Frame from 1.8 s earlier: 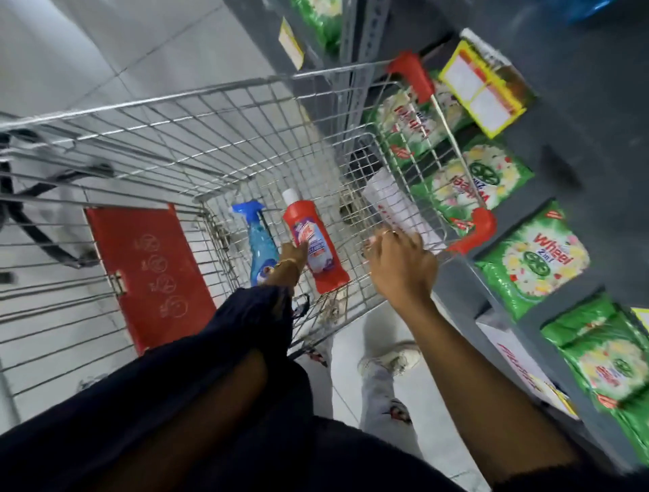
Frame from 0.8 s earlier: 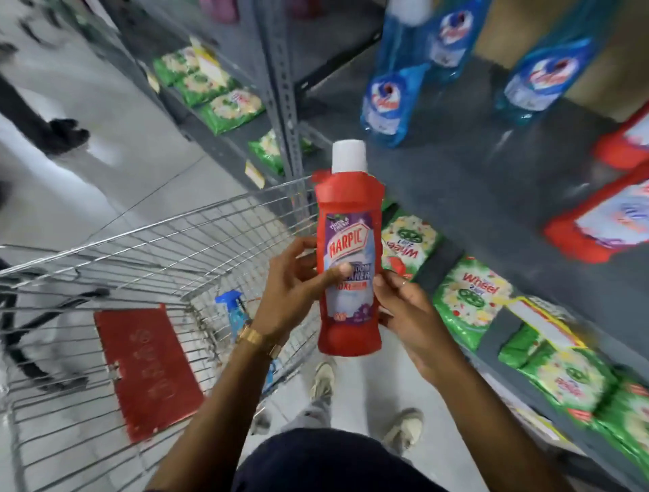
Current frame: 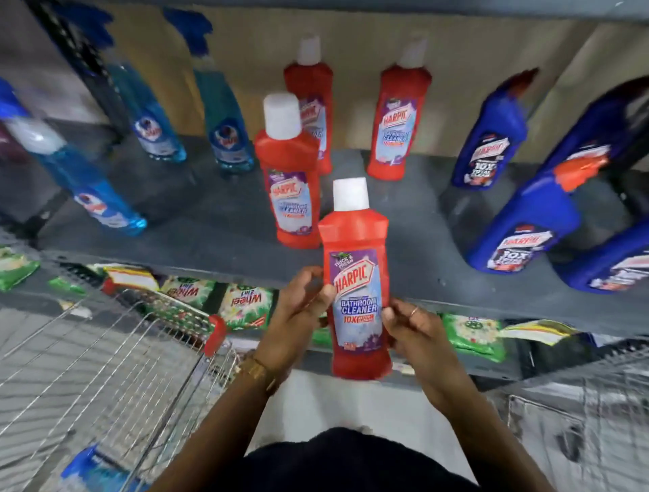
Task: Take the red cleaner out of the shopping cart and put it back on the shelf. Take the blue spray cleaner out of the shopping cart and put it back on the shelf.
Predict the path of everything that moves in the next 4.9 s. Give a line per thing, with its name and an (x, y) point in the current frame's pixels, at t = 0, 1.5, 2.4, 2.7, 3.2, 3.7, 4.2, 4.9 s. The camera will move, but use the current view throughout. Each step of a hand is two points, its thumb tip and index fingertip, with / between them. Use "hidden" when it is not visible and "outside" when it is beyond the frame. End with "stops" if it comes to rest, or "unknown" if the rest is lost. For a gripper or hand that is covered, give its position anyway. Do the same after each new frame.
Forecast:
red Harpic cleaner bottle: (356, 289) hidden hidden hidden hidden (432, 209) stops
blue Colin spray bottle: (103, 475) (103, 475) outside (74, 455) (67, 373) (170, 282) (206, 180) (197, 179)
left hand: (333, 286)/(341, 279) (111, 421)/(116, 414) outside (84, 481)/(67, 475) (57, 415)/(55, 390) (143, 318)/(151, 297) (181, 214)/(180, 192) (237, 230)/(170, 197)
right hand: (382, 312)/(366, 306) (113, 414)/(118, 390) (111, 441)/(124, 436) (98, 442)/(112, 426) (75, 405)/(95, 401) (170, 317)/(186, 310) (217, 217)/(220, 201) (348, 247)/(421, 241)

